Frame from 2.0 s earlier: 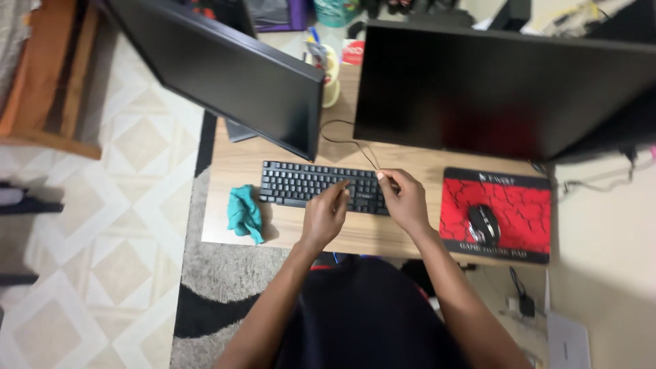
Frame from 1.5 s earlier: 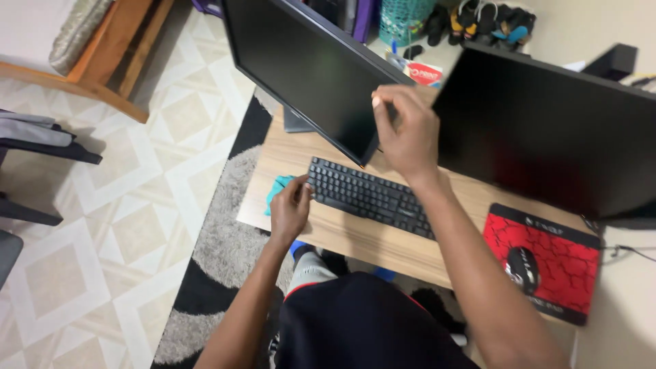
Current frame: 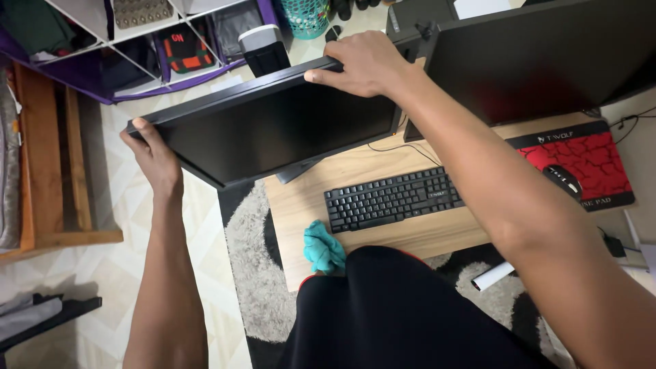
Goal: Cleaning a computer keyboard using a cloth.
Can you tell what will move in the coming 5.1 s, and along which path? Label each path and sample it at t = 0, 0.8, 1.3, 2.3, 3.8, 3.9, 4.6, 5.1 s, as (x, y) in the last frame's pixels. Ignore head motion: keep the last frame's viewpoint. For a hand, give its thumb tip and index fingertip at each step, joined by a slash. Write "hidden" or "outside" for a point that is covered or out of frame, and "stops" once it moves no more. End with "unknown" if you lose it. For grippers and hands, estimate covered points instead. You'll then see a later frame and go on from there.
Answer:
black monitor with grey bezel and stand: (279, 123) (276, 128) (278, 127) (283, 141) stops
left hand: (136, 125)/(148, 127) (143, 154)/(154, 135) (140, 154)/(156, 138) (154, 182)/(171, 158) (151, 181)/(170, 158) (151, 181)/(173, 159) (155, 186)/(175, 162) (155, 186)/(174, 164)
right hand: (309, 75)/(344, 66) (308, 81)/(341, 64) (304, 78)/(345, 69) (317, 87)/(349, 69) (314, 90)/(343, 71) (314, 90)/(345, 72) (317, 94)/(339, 70) (318, 94)/(351, 75)

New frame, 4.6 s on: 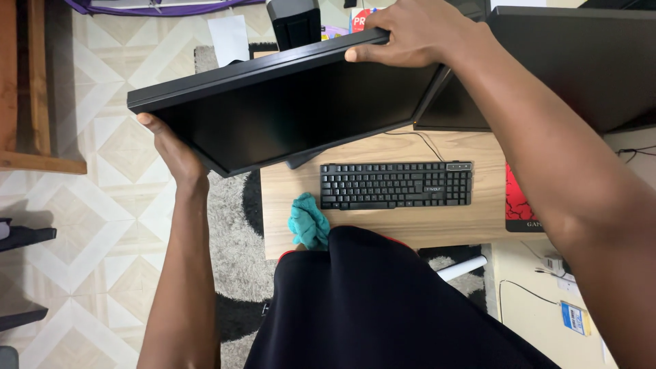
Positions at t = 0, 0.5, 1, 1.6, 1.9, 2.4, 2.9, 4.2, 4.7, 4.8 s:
black monitor with grey bezel and stand: (292, 105) (292, 103) (312, 100) stops
teal cleaning cloth: (308, 221) (308, 221) (308, 221) (308, 221) (313, 222) (244, 220) (293, 235) (370, 236) (429, 248) (433, 239)
left hand: (145, 126)/(168, 101) (143, 125)/(166, 103) (193, 77)/(168, 51) (283, 172)/(275, 147) (320, 240)/(311, 213) (253, 247)/(245, 223) (303, 278)/(302, 251) (354, 270)/(374, 257) (426, 282)/(441, 269) (439, 270)/(441, 252)
right hand: (351, 57)/(377, 34) (352, 57)/(391, 43) (374, 46)/(391, 9) (348, 112)/(360, 70) (339, 204)/(338, 193) (355, 264)/(352, 256) (351, 285)/(359, 260) (389, 282)/(389, 273) (458, 247)/(457, 241) (462, 236)/(460, 233)

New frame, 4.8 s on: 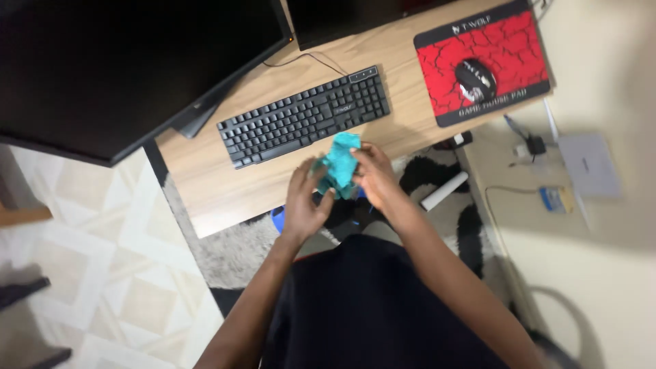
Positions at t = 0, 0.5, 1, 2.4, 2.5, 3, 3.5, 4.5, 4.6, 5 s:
teal cleaning cloth: (340, 164) (322, 162) (319, 149) (312, 133) (314, 132) (318, 129) (322, 126) (324, 127) stops
left hand: (334, 191)/(328, 171) (315, 150)/(314, 139) (298, 129)/(291, 121) (317, 119)/(315, 118) (315, 118)/(313, 119) (291, 113)/(289, 112) (298, 109)/(292, 105) (296, 108)/(293, 113) stops
right hand: (349, 146)/(353, 145) (323, 143)/(323, 143) (324, 131)/(315, 90) (330, 121)/(325, 116) (331, 122)/(327, 118) (310, 110)/(297, 84) (317, 114)/(298, 84) (331, 120)/(298, 85) stops

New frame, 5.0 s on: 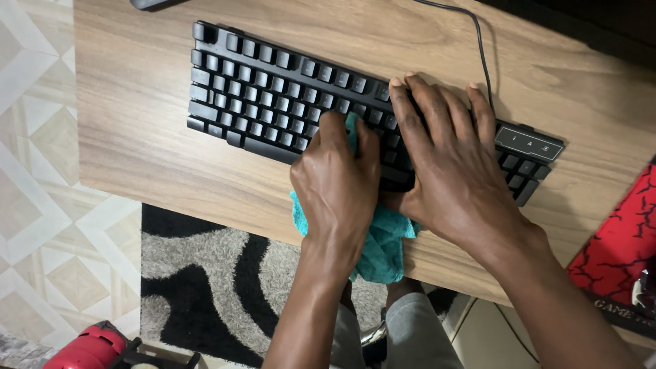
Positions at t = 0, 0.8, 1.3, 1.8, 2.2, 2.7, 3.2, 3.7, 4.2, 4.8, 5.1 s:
teal cleaning cloth: (381, 236) (372, 230) (362, 226) (367, 229) (367, 233) (369, 234) (365, 235) (348, 222) (346, 231) (345, 226) (349, 226)
left hand: (359, 126)/(346, 144) (349, 130)/(344, 141) (322, 130)/(318, 134) (334, 126)/(329, 127) (331, 126)/(329, 131) (332, 122)/(324, 126) (331, 123)/(324, 122) (304, 135)/(300, 139) (310, 120)/(304, 117) (311, 130)/(301, 114) (319, 130)/(313, 119)
right hand: (410, 188)/(400, 84) (388, 188)/(400, 83) (388, 199)/(398, 82) (391, 194)/(397, 83) (390, 195)/(397, 83) (392, 195)/(397, 83) (389, 199)/(395, 84) (380, 201)/(395, 84) (367, 180)/(357, 73) (362, 175)/(357, 68) (357, 171)/(358, 69)

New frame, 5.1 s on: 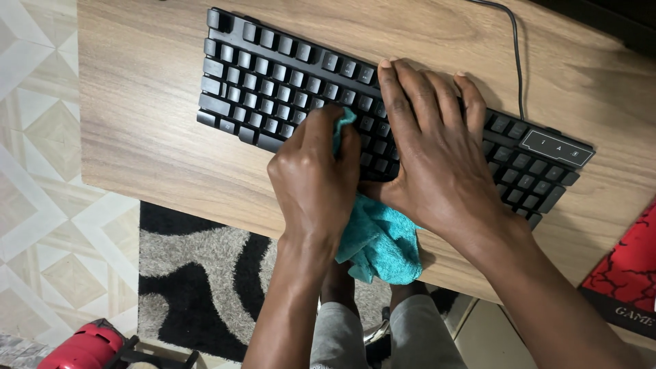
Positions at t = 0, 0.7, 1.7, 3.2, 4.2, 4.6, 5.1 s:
teal cleaning cloth: (375, 234) (376, 236) (377, 236) (336, 222) (346, 228) (347, 231) (323, 222)
left hand: (344, 131)/(339, 119) (341, 120)/(334, 131) (341, 118)/(330, 121) (303, 110)/(299, 109) (314, 112)/(304, 114) (315, 119)/(302, 110) (279, 140)/(281, 151)
right hand: (380, 175)/(389, 66) (393, 168)/(388, 68) (404, 164)/(390, 67) (361, 192)/(375, 67) (383, 180)/(373, 67) (386, 178)/(374, 69) (349, 198)/(372, 69)

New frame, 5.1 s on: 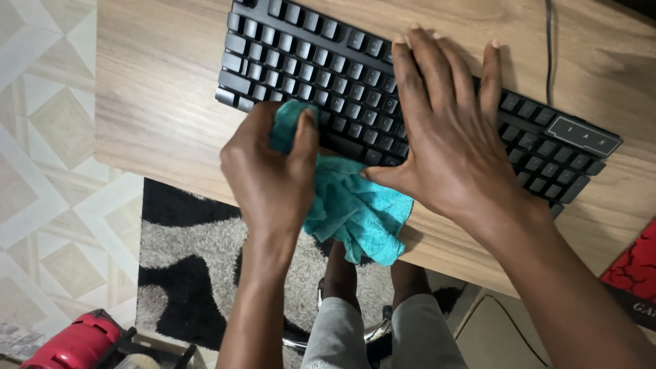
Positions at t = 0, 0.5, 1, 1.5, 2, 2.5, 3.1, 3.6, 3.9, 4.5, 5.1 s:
teal cleaning cloth: (348, 201) (366, 217) (368, 216) (372, 217) (376, 218) (376, 217) (366, 216) (338, 210) (333, 203) (290, 219) (238, 252)
left hand: (307, 115)/(308, 126) (334, 116)/(327, 110) (339, 121)/(334, 115) (342, 127)/(334, 112) (349, 120)/(345, 109) (342, 121)/(339, 123) (326, 126)/(327, 124) (330, 220)/(339, 208) (310, 233)/(316, 215) (278, 254)/(271, 226) (192, 280)/(188, 261)
right hand: (371, 181)/(405, 43) (375, 163)/(393, 44) (384, 166)/(398, 44) (377, 169)/(400, 45) (400, 149)/(399, 45) (413, 149)/(400, 45) (397, 156)/(397, 45) (357, 222)/(351, 200) (345, 234)/(346, 225) (324, 238)/(334, 226) (261, 324)/(275, 272)

